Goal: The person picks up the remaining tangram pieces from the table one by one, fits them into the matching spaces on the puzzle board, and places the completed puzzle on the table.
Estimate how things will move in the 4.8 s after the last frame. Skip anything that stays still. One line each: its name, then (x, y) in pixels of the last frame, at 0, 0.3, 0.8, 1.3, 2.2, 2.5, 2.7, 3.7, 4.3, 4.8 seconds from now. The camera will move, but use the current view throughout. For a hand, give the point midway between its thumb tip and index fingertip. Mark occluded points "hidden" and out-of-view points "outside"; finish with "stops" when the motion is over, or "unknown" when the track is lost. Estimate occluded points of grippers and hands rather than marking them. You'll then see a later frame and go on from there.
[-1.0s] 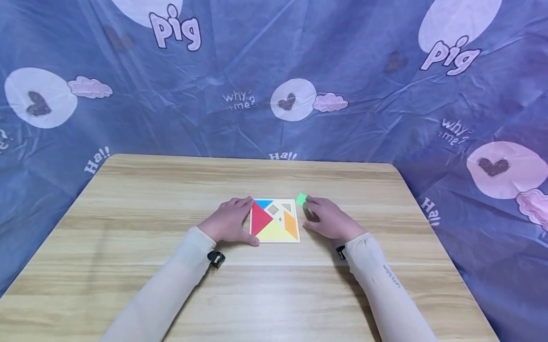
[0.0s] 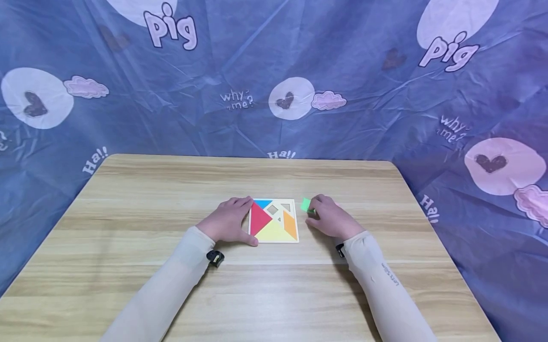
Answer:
green square tangram piece: (307, 205) (309, 208) (313, 213) (313, 214) (315, 216) (316, 213) (314, 205) (314, 197) (307, 189) (299, 193)
right hand: (314, 219) (316, 210) (322, 217) (323, 216) (324, 213) (325, 210) (323, 205) (325, 197) (320, 190) (311, 194)

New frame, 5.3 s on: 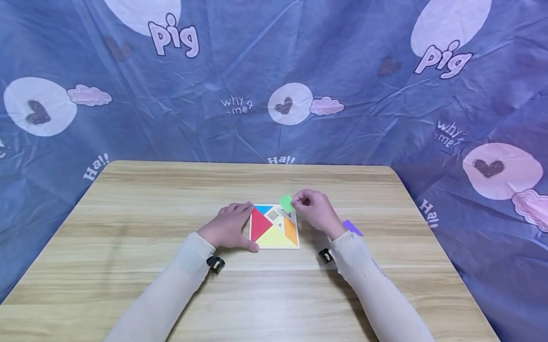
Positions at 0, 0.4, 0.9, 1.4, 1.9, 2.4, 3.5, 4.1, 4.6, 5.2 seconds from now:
green square tangram piece: (288, 203) (277, 210) (274, 214) stops
right hand: (298, 205) (289, 209) (284, 213) (284, 214) (280, 215) (278, 220) (277, 225) (276, 222) (281, 211) (320, 197)

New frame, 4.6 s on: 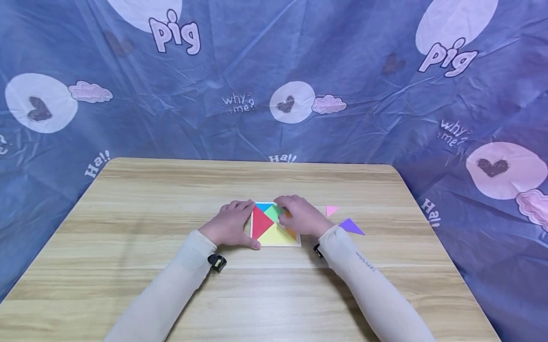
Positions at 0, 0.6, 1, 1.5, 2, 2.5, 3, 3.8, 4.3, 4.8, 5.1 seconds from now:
small pink triangle tangram piece: (330, 210) (330, 210) (330, 210) (330, 209) (330, 209) (329, 209) (328, 210) (323, 213) (317, 214) stops
right hand: (282, 210) (322, 196) (336, 200) (340, 208) (340, 212) (336, 212) (337, 213) (331, 216) (325, 219) stops

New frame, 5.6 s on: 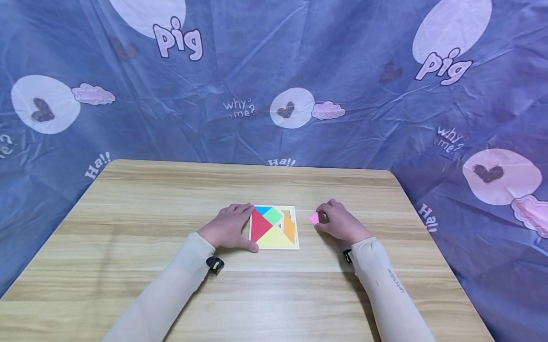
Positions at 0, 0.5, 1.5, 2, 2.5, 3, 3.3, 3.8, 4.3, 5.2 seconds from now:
small pink triangle tangram piece: (313, 218) (312, 217) (313, 220) (309, 220) (309, 216) (306, 213) (305, 212) (292, 212) (282, 223) (281, 225)
right hand: (322, 222) (320, 221) (319, 218) (314, 221) (314, 217) (312, 213) (311, 208) (301, 209) (288, 218) (286, 219)

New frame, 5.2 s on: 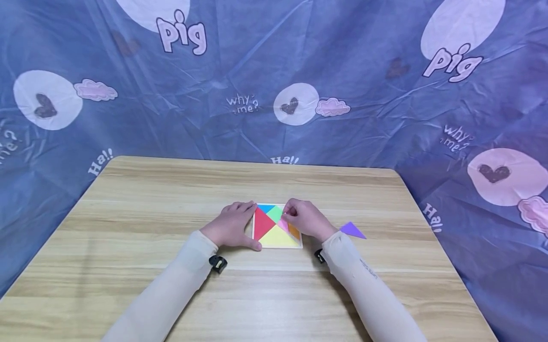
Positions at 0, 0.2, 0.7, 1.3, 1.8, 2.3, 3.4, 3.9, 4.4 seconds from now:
right hand: (289, 218) (293, 218) (295, 225) (295, 231) (291, 237) (290, 230) (299, 232) (323, 211) (350, 211)

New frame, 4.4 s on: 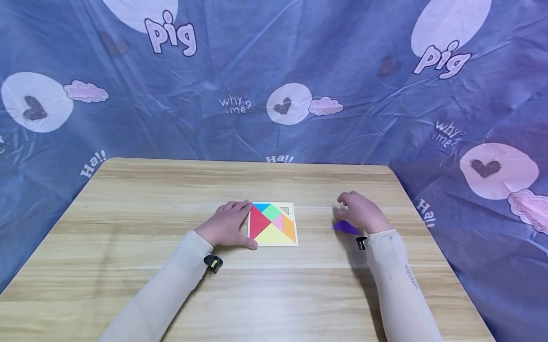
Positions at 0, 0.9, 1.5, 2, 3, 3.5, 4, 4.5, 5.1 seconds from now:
purple triangle tangram piece: (347, 227) (341, 226) (340, 225) (337, 224) (331, 222) (328, 219) (323, 214) (313, 204) (298, 202)
right hand: (343, 209) (351, 230) (351, 229) (348, 228) (339, 225) (335, 222) (332, 211) (324, 202) (309, 202)

